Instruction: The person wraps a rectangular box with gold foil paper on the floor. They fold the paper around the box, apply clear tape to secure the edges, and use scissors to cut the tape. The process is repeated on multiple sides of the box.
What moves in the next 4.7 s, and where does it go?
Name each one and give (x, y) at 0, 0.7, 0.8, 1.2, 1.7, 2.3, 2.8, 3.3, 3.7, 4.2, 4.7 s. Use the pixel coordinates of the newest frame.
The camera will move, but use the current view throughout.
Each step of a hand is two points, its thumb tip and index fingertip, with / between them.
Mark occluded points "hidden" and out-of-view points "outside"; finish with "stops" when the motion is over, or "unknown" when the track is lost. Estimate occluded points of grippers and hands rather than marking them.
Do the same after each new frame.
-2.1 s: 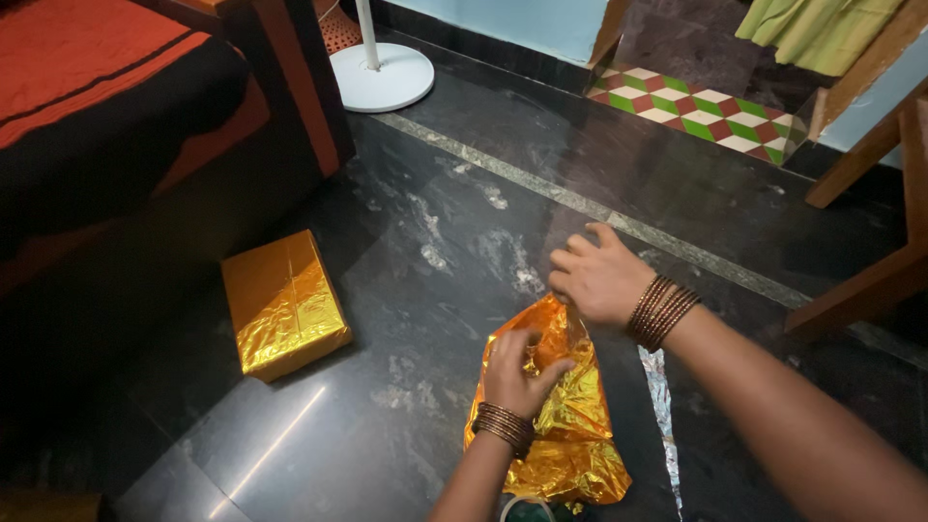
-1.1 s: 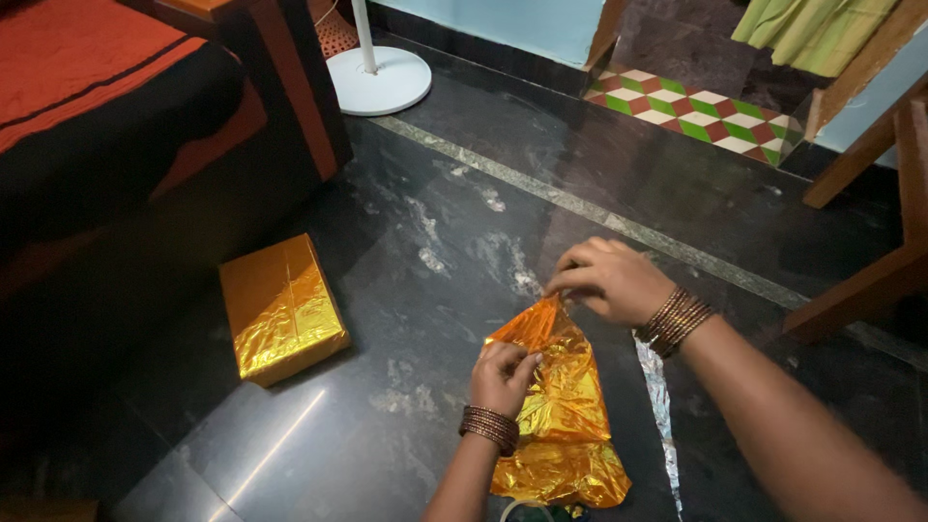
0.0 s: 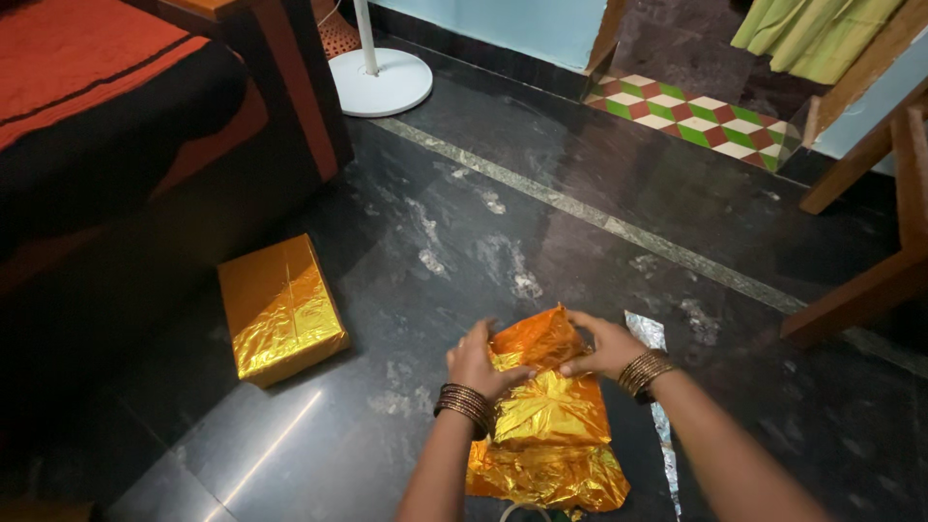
box partly wrapped in gold foil paper: (550, 410) (546, 414) (546, 415) (548, 419) (546, 420) (543, 419) (538, 417) (536, 423) (532, 422) (536, 421) (539, 418)
left hand: (534, 377)/(494, 324) (520, 366)/(496, 358) (520, 363)/(498, 356) (519, 362)/(521, 352) (522, 387)/(536, 365) (537, 450)/(550, 405) (490, 370)/(472, 335) (485, 364)/(489, 350) (483, 363)/(489, 351) (497, 372)/(502, 338) (554, 431)/(544, 370)
right hand: (560, 374)/(563, 310) (553, 361)/(550, 345) (553, 360)/(549, 345) (559, 363)/(547, 353) (578, 381)/(545, 365) (570, 383)/(541, 359) (558, 433)/(535, 391) (558, 364)/(544, 350) (568, 414)/(535, 405) (565, 441)/(539, 427) (552, 405)/(558, 361)

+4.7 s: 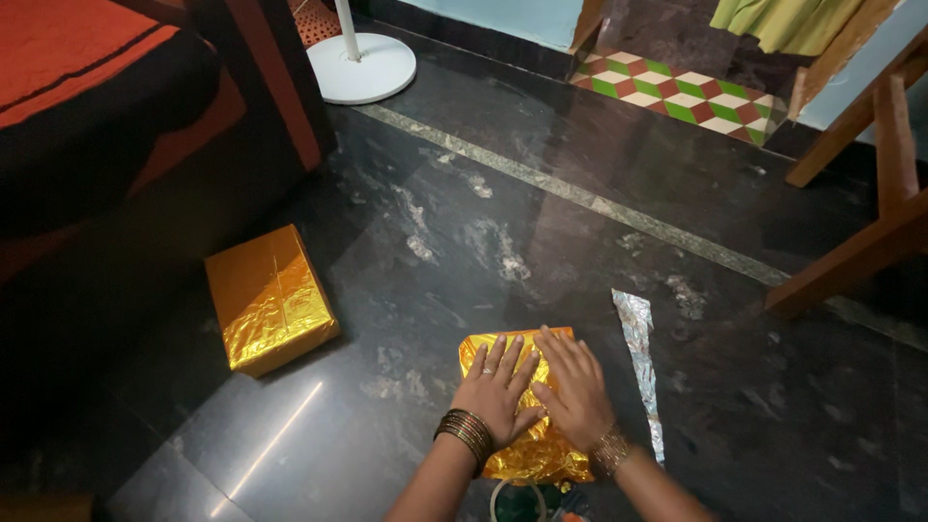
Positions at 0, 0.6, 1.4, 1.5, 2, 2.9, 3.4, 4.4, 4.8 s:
box partly wrapped in gold foil paper: (528, 399) (529, 402) (528, 402) (527, 402) (526, 404) (525, 403) (525, 404) (531, 411) (536, 429)
roll of clear tape: (518, 502) (518, 502) (518, 502) (518, 502) (518, 502) (518, 502) (518, 502) outside outside
left hand: (543, 411)/(532, 353) (546, 430)/(523, 349) (534, 459)/(524, 349) (543, 452)/(528, 349) (536, 424)/(538, 391) (513, 411)/(523, 383) (536, 401)/(541, 374) (536, 434)/(543, 385) (538, 450)/(549, 401)
right hand: (539, 386)/(545, 343) (534, 398)/(536, 343) (534, 430)/(539, 413) (534, 427)/(542, 418) (540, 419)/(546, 412) (539, 412)/(544, 403) (551, 431)/(539, 418) outside outside

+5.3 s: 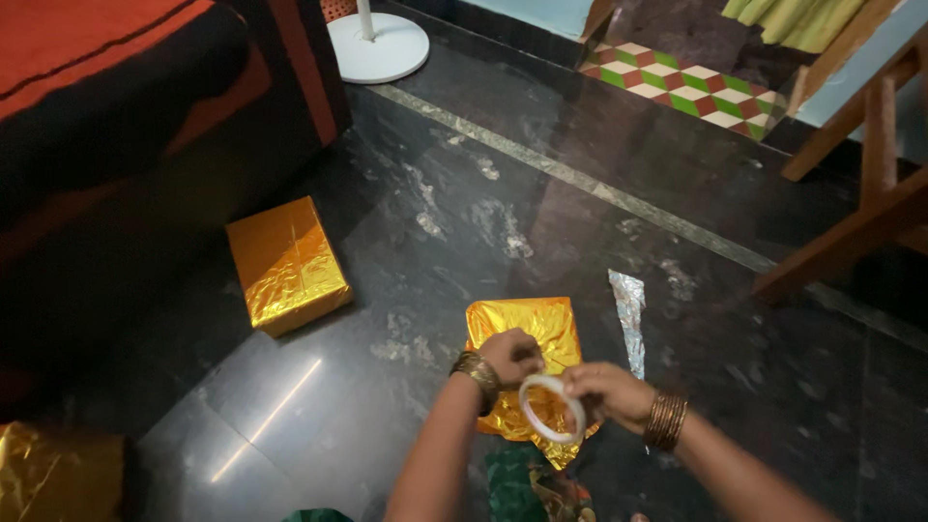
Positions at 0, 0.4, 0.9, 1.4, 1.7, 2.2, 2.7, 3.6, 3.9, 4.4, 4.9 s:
roll of clear tape: (552, 409) (553, 355) (536, 335) (535, 326) (538, 326) (540, 327) (540, 327) (542, 331) (546, 336) (543, 333) (564, 333)
left hand: (541, 367)/(536, 361) (542, 349)/(526, 349) (527, 322)/(522, 341) (526, 319)/(525, 337) (527, 319)/(524, 338) (528, 319)/(525, 339) (528, 321)/(524, 340) (528, 324)/(521, 340) (531, 325)/(522, 340) (529, 322)/(522, 341) (544, 328)/(531, 337)
right hand: (571, 385)/(569, 398) (577, 326)/(558, 333) (543, 381)/(543, 353) (559, 334)/(561, 321) (572, 319)/(571, 320) (568, 334)/(564, 306) (582, 323)/(573, 315) (592, 327)/(585, 321) (583, 362)/(577, 357) (593, 331)/(581, 334) (589, 325)/(588, 325)

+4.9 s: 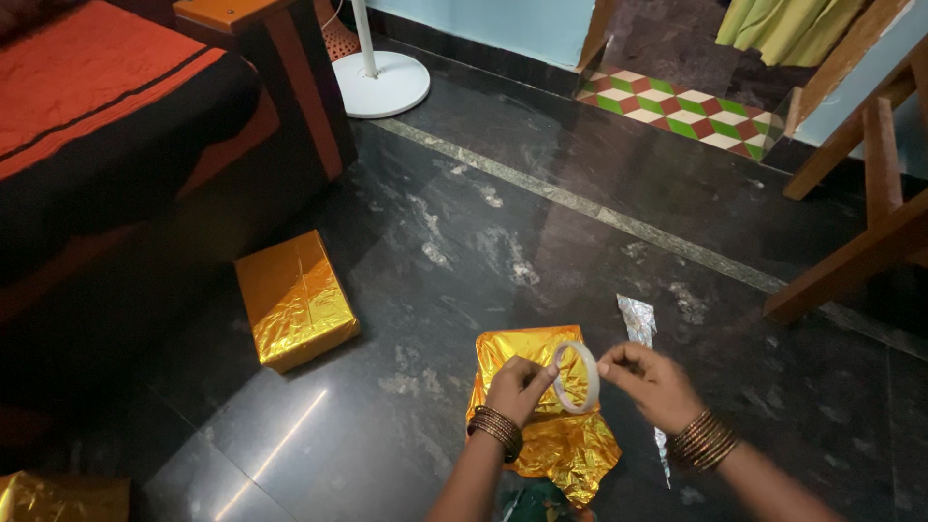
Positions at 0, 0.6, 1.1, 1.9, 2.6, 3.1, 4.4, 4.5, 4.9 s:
roll of clear tape: (576, 377) (563, 370) (555, 371) (552, 354) (555, 351) stops
left hand: (556, 371)/(542, 379) (563, 375)/(559, 379) (555, 377)/(556, 374) (561, 384)/(559, 379) (559, 358)/(563, 347) stops
right hand: (602, 369)/(601, 369) (567, 356)/(568, 349) (557, 363)/(559, 356) (570, 354)/(568, 341) (568, 359)/(570, 350) (572, 354)/(559, 345) (575, 364)/(572, 357) (573, 364)/(573, 356) (584, 348)/(582, 337)

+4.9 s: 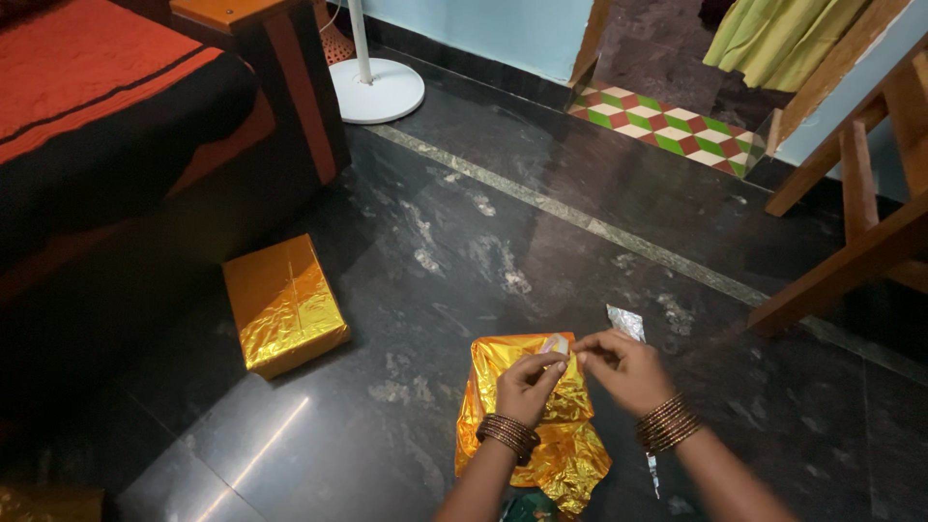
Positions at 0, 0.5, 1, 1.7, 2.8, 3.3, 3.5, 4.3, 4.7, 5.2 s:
roll of clear tape: (552, 357) (554, 358) (556, 362) (563, 371) (556, 369) (554, 367) (547, 360) (627, 374) (589, 467) (560, 482)
left hand: (563, 366)/(563, 357) (566, 372)/(566, 361) (574, 378)/(572, 371) (590, 391)/(590, 385) (580, 383)/(579, 377) (581, 404)/(569, 349) (573, 419)/(568, 347) (558, 462)/(605, 456) (535, 414)/(535, 406) (538, 406)/(534, 402)
right hand: (579, 356)/(577, 346) (566, 359)/(580, 356) (578, 361)/(594, 369) (605, 367)/(624, 368) (605, 370)/(602, 365) (594, 370)/(601, 360) (589, 366)/(596, 354) (630, 372)/(633, 358) (628, 462)/(625, 457) (589, 492)/(587, 473)

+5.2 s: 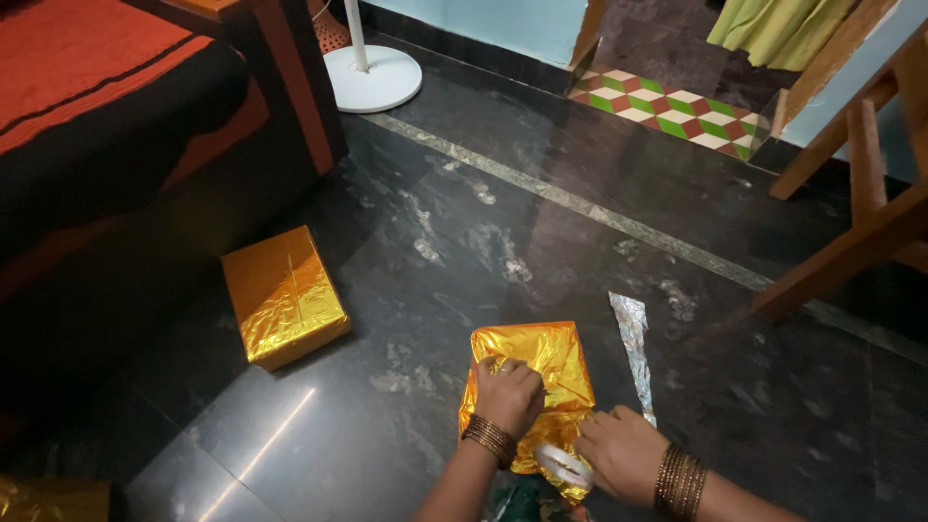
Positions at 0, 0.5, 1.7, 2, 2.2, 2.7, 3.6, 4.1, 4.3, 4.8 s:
roll of clear tape: (564, 465) (540, 455) (541, 446) (554, 453) (544, 440) (544, 420) (539, 425) (542, 424) (543, 422) (557, 456)
left hand: (540, 391)/(537, 387) (548, 410)/(545, 405) (548, 406)/(558, 378) (545, 415)/(557, 387) (530, 420)/(537, 387) (531, 405)/(532, 375) (526, 409)/(531, 379) (542, 423)/(544, 396) (540, 420)/(544, 397) (526, 408)/(541, 397)
right hand: (593, 474)/(591, 456) (567, 447)/(565, 429) (567, 444)/(566, 431) (568, 447)/(570, 432) (565, 433)/(563, 415) (551, 397)/(551, 388) (544, 382)/(545, 355) (535, 479)/(544, 432) (513, 480)/(524, 436) (561, 471)/(551, 474)

